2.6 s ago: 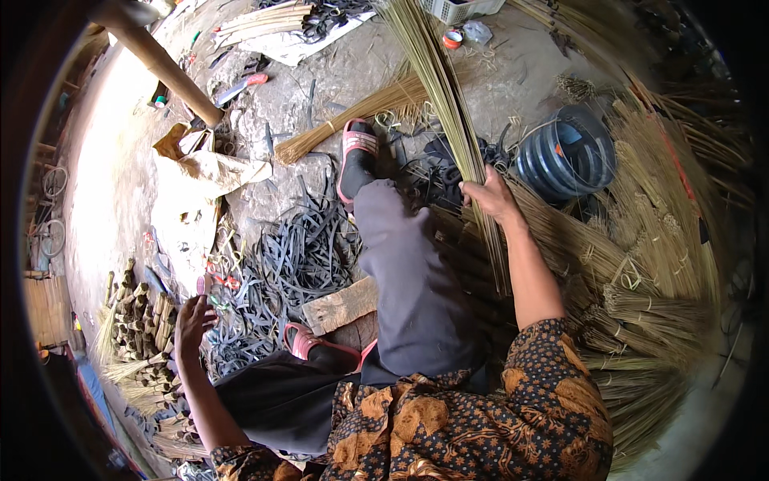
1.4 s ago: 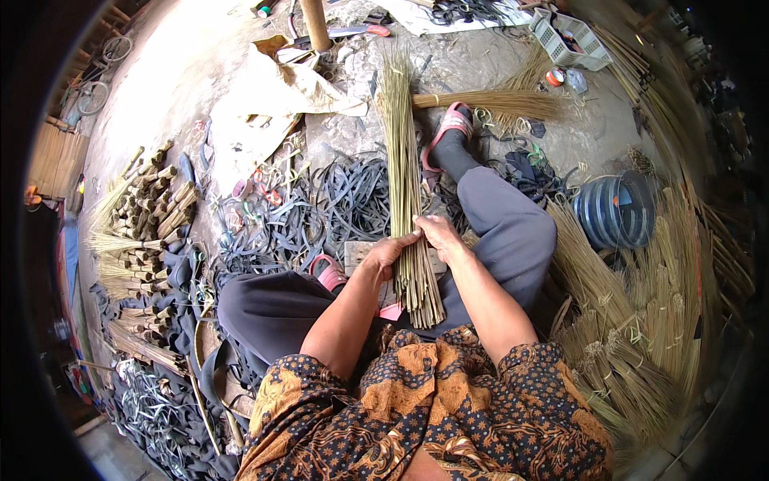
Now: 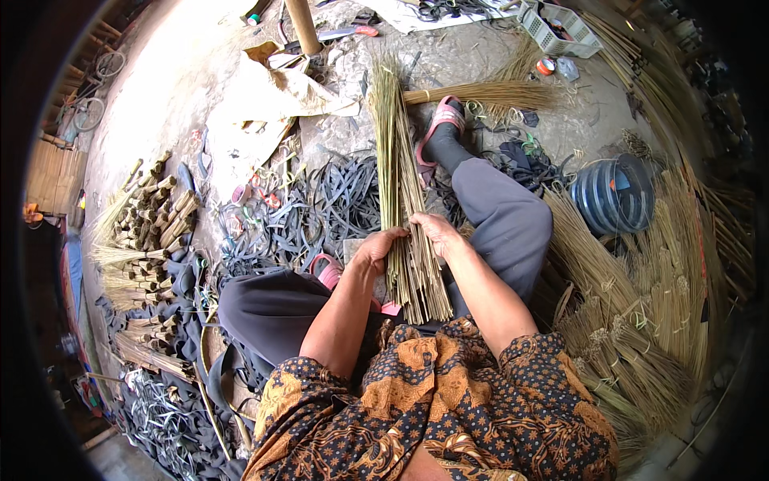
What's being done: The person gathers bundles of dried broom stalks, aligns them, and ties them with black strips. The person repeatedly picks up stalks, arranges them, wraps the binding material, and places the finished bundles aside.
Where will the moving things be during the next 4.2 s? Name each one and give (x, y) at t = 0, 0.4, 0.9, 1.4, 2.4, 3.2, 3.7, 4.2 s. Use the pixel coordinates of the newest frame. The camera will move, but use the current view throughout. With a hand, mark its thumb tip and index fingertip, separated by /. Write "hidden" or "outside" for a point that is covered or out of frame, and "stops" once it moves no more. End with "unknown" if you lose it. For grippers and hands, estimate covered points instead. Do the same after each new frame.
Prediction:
greenish bundle of broom stalks: (390, 186) (381, 178) (361, 124) (471, 128) (360, 151) (403, 143) (462, 117) (430, 131)
thin tan bunch of broom stalks: (413, 204) (463, 168) (526, 160) (501, 135) stops
left hand: (405, 232)/(412, 237) (401, 226)/(400, 233) (384, 207)/(378, 214) (437, 251)/(433, 242) (393, 216)/(386, 197) (415, 230)/(413, 214) (434, 243)/(425, 241) (452, 250)/(437, 251)
right hand: (410, 218)/(406, 222) (454, 179)/(462, 183) (524, 198)/(537, 193) (518, 136)/(448, 102) (341, 203)/(339, 192) (380, 219)/(380, 216) (415, 158)/(412, 154) (398, 163)/(385, 149)

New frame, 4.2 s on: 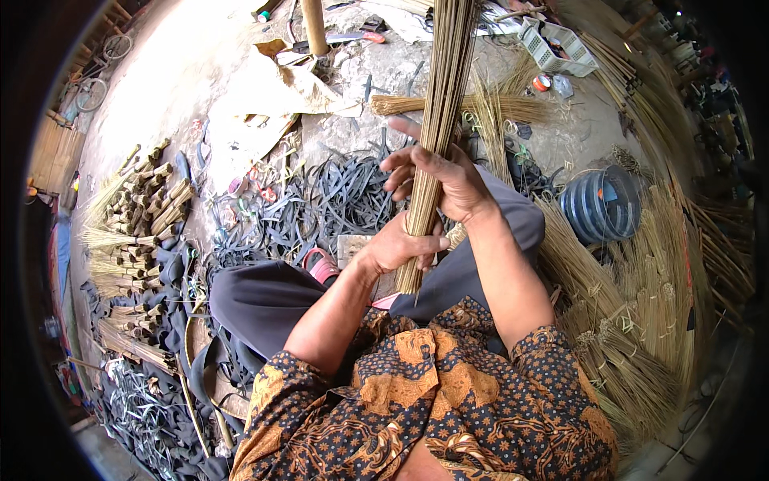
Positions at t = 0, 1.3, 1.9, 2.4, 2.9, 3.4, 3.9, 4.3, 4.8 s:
greenish bundle of broom stalks: (437, 126) (438, 105) (473, 108) (463, 88) (311, 101) (302, 114) (347, 95) (388, 90) (369, 92)
black rubber strip: hidden hidden hidden hidden hidden (396, 222) (384, 175) (327, 152) (334, 170)
left hand: (451, 241)/(435, 242) (439, 239)/(426, 223) (431, 233)/(424, 226) (403, 214)/(390, 194) (316, 146)/(303, 148) (302, 160)/(292, 158) (312, 163)/(294, 167) (328, 169)/(298, 137) (327, 177)/(315, 167)
right hand: (408, 151)/(394, 139) (463, 133)/(408, 108) (418, 139)/(409, 137) (397, 127)/(384, 136) (397, 196)/(400, 204) (391, 206)/(392, 209) (381, 169)/(375, 171) (340, 165)/(342, 175) (363, 192)/(360, 201)

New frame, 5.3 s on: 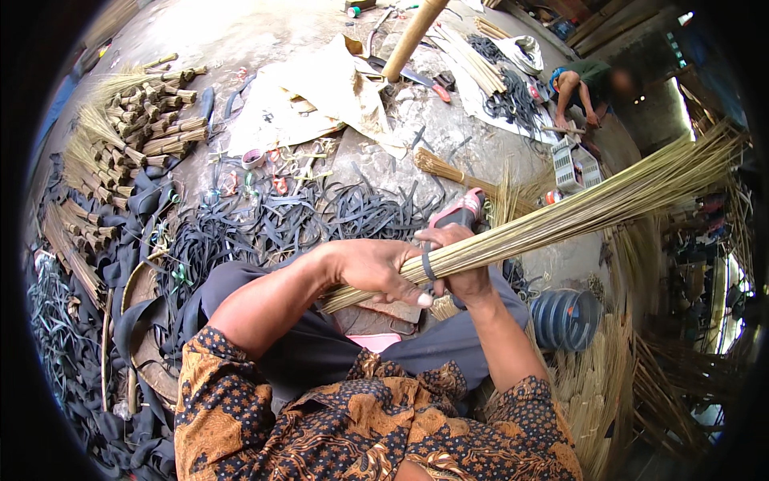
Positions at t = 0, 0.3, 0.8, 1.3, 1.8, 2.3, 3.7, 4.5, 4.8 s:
greenish bundle of broom stalks: (517, 237) (484, 202) (475, 178) (471, 154) (501, 196) (485, 186) (495, 169) (483, 162) (535, 198)
black rubber strip: (428, 262) (413, 228) (407, 192) (396, 207) (419, 240) (393, 212) (412, 225) (417, 214) (433, 250)
left hand: (431, 306)/(432, 293) (404, 245)/(394, 232) (388, 222)/(389, 202) (400, 221)/(391, 204) (434, 273)/(424, 259) (390, 233)/(383, 222) (419, 258)/(419, 247) (416, 210)/(392, 208) (442, 250)/(442, 271)
right hand: (428, 250)/(423, 230) (429, 230)/(431, 225) (408, 217)/(396, 223) (421, 255)/(420, 263) (436, 234)/(432, 223) (397, 204)/(395, 221) (423, 231)/(415, 217) (445, 263)/(440, 275) (452, 248)/(446, 245)

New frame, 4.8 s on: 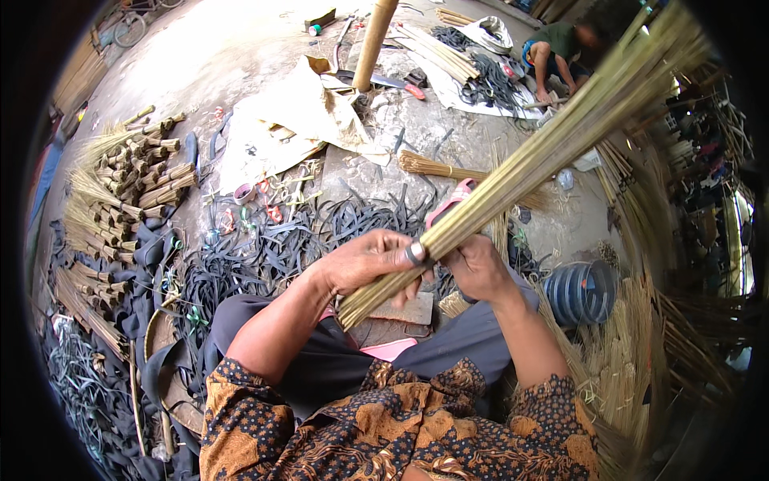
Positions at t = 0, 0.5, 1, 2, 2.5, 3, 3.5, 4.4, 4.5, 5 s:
greenish bundle of broom stalks: (511, 180) (489, 181) (467, 158) (426, 112) (321, 100) (331, 131) (357, 186) (73, 178) hidden hidden
black rubber strip: (417, 254) (402, 227) (395, 216) (382, 191) (366, 230) (387, 259) hidden hidden hidden hidden
left hand: (420, 253)/(429, 272) (404, 245)/(390, 230) (405, 230)/(393, 226) (390, 197)/(385, 189) (372, 156)/(367, 165) (380, 161)/(368, 182) (375, 277)/(367, 272) (116, 188)/(122, 184) (182, 176)/(193, 176) (276, 184)/(275, 188)
right hand: (437, 247)/(431, 245) (411, 216)/(412, 198) (417, 224)/(423, 227) (407, 194)/(411, 185) (349, 268)/(367, 263) (395, 285)/(393, 262) (419, 292)/(417, 295) (427, 291)/(425, 289) (461, 282)/(458, 278) (567, 364)/(563, 364)

